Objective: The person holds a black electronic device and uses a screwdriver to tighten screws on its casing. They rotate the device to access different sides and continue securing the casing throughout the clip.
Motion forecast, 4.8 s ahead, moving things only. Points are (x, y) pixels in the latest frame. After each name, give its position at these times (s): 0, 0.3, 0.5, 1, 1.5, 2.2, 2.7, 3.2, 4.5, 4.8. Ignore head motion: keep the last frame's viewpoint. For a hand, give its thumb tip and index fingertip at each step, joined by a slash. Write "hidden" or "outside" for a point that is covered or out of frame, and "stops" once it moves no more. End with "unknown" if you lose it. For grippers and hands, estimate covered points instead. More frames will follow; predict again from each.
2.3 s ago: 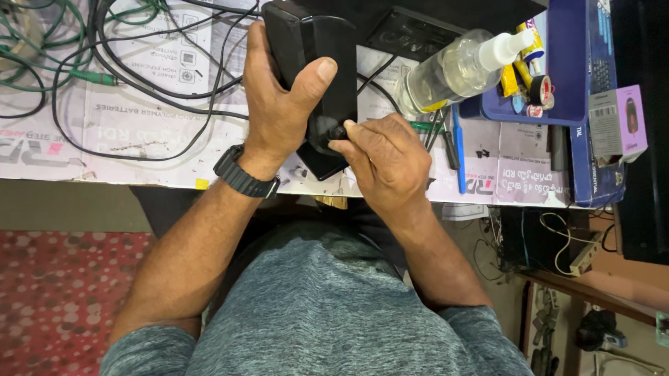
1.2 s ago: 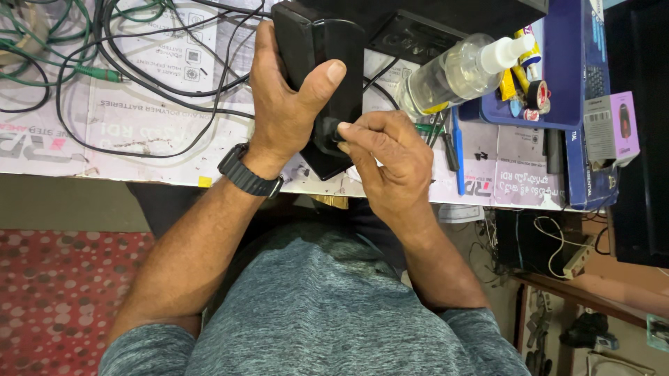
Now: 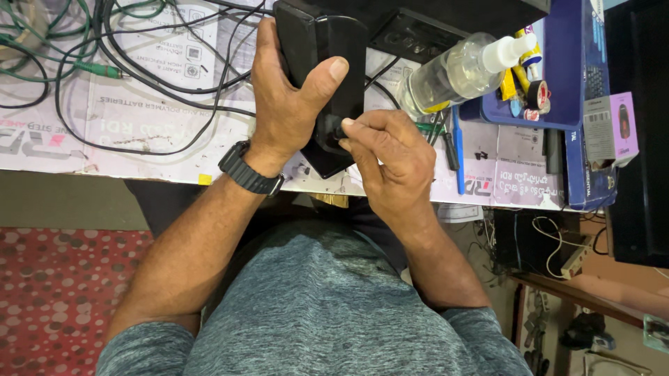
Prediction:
right hand: (348, 137)/(345, 122) (349, 138)/(346, 123) (348, 139)/(345, 126) (345, 138)/(351, 125) (346, 139)/(354, 120) stops

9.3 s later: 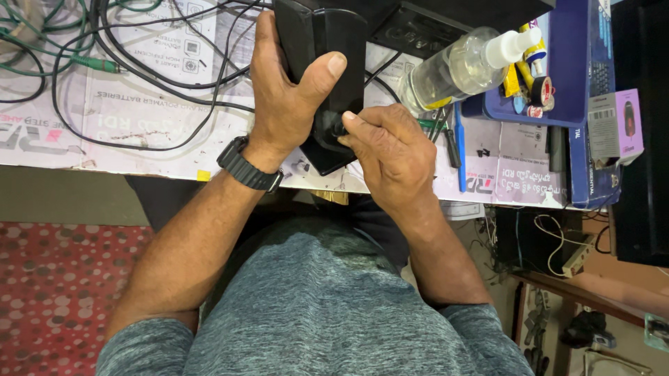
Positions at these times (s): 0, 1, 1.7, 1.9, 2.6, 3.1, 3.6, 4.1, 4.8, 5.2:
black speaker: (323, 78) (322, 75) (322, 76) (321, 78) (323, 80) (326, 79) (328, 73) (315, 60) (311, 65) (311, 71)
left hand: (338, 62)/(310, 29) (334, 58)/(310, 21) (337, 56)/(309, 24) (335, 58)/(309, 20) (339, 62)/(312, 24) (343, 62)/(314, 31) (332, 48)/(314, 12) (297, 19)/outside (293, 39)/(329, 29) (286, 46)/(328, 36)
right hand: (344, 133)/(346, 113) (352, 131)/(359, 113) (352, 131)/(350, 112) (347, 134)/(347, 114) (344, 132)/(345, 115) (345, 135)/(362, 84) (356, 139)/(391, 96) (329, 172)/(345, 156) (341, 241)/(357, 231) (382, 216)/(400, 213)

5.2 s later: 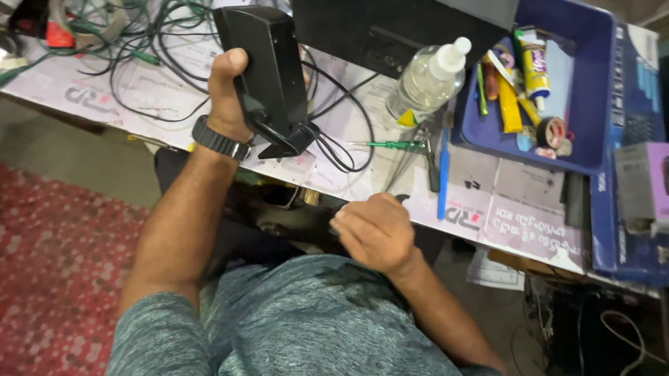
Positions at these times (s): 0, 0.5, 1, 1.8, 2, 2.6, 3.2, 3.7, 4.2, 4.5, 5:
black speaker: (268, 79) (270, 88) (268, 65) (282, 78) (276, 74) (271, 76) (272, 77) (279, 99) (270, 78) (273, 77) (260, 87)
left hand: (237, 54)/(289, 56) (218, 36)/(244, 36) (227, 25)/(265, 11) (251, 54)/(272, 32) (248, 64)/(268, 32) (271, 116)/(288, 46) (263, 95)/(273, 47) (263, 98)/(278, 57) (270, 91)/(283, 48) (274, 85)/(282, 46) (250, 88)/(277, 50)
right hand: (331, 219)/(340, 213) (469, 192)/(480, 189) (367, 179)/(385, 159) (282, 154)/(322, 104) (279, 155)/(318, 106) (270, 161)/(315, 110) (494, 174)/(511, 158) (490, 194)/(491, 179) (490, 190)/(493, 189) (511, 186)/(501, 192) (358, 143)/(357, 138)

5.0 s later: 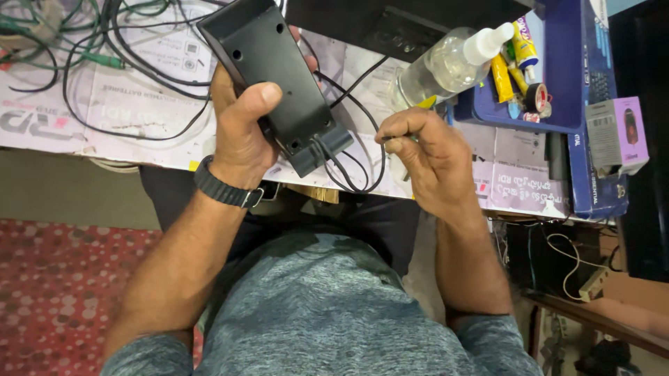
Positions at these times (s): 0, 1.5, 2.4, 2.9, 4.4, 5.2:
black speaker: (274, 84) (267, 98) (277, 98) (267, 102) (277, 109) (278, 109)
small black screw: (382, 139) (327, 133) (328, 139) hidden hidden hidden
black-handled screwdriver: (443, 149) (443, 149) (443, 149) hidden (445, 158) (454, 137)
left hand: (272, 90)/(283, 34) (275, 109)/(265, 57) (279, 111)/(282, 79) (266, 117)/(272, 71) (279, 118)/(289, 81) (280, 116)/(286, 74)
right hand: (387, 138)/(388, 133) (333, 138)/(334, 128) (330, 137)/(339, 128) (472, 151)/(480, 142) (450, 166)/(443, 152) (444, 152)/(459, 119)

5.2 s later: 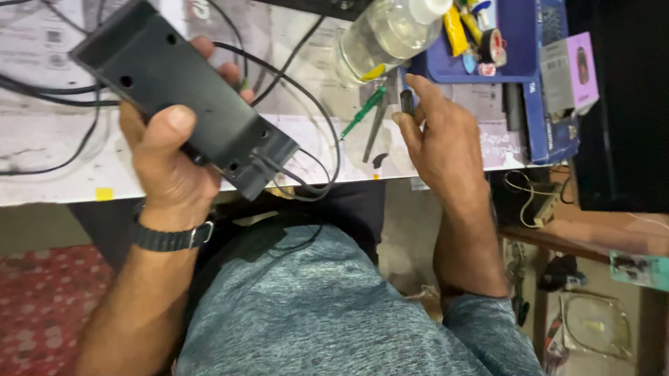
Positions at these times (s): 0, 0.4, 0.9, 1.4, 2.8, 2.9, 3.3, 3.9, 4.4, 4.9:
green screwdriver: (362, 113) (363, 115) (369, 105) (292, 137) (271, 146) (272, 143) stops
left hand: (184, 108)/(188, 47) (190, 107)/(189, 44) (175, 109)/(173, 44) (181, 109)/(170, 46) (192, 116)/(197, 64) (190, 115)/(194, 58) (193, 114)/(194, 57) (193, 113)/(190, 51) stops
right hand: (398, 118)/(410, 79) (371, 115)/(364, 102) (390, 101)/(393, 91) (331, 136)/(329, 133) (302, 146)/(299, 133) (309, 144)/(304, 130) (327, 154)/(306, 138) (324, 147)/(307, 135) (304, 148)/(308, 127) (301, 151)/(308, 125)

